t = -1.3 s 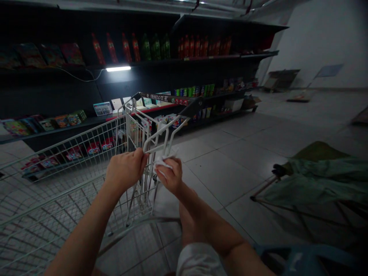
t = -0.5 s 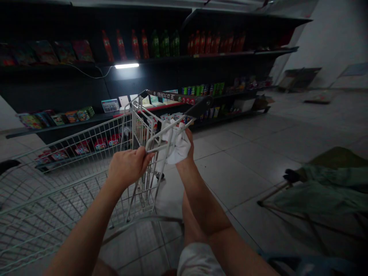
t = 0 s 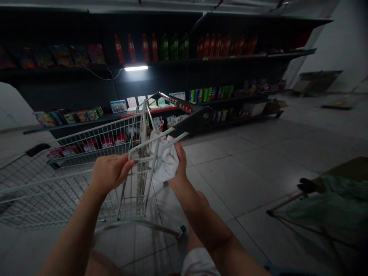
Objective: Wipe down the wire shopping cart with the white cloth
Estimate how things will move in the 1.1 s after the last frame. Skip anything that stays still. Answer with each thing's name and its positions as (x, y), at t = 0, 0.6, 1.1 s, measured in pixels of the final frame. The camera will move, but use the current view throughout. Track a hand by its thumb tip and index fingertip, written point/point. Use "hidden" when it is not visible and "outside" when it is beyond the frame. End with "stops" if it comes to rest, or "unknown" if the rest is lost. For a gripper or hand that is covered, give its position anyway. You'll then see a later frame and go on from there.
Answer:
wire shopping cart: (101, 172) (79, 168) (73, 167)
white cloth: (164, 159) (132, 122) (109, 126)
left hand: (132, 160)/(125, 168) (96, 162)/(96, 165) (91, 157)/(95, 167)
right hand: (171, 140)/(164, 142) (130, 125)/(127, 126) (105, 125)/(112, 128)

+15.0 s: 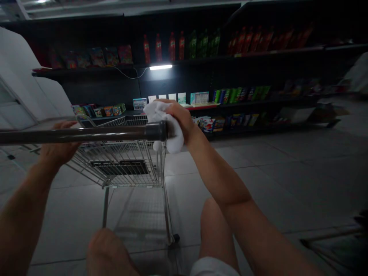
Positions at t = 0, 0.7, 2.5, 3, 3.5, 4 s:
wire shopping cart: (124, 153) (117, 160) (127, 153) stops
white cloth: (165, 123) (120, 149) (136, 157) (141, 195) (133, 161) (144, 145)
left hand: (91, 141)/(81, 130) (106, 164)/(123, 139) (114, 151)/(110, 140) unknown
right hand: (158, 107)/(153, 111) (112, 163)/(108, 150) (133, 168)/(136, 156) (139, 190)/(138, 183) (129, 175)/(127, 163) (140, 160)/(138, 149)

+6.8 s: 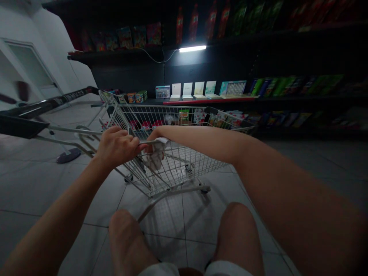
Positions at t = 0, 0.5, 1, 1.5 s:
white cloth: hidden hidden (171, 146) (171, 155)
left hand: (147, 145)/(131, 148) (138, 146)/(124, 149) stops

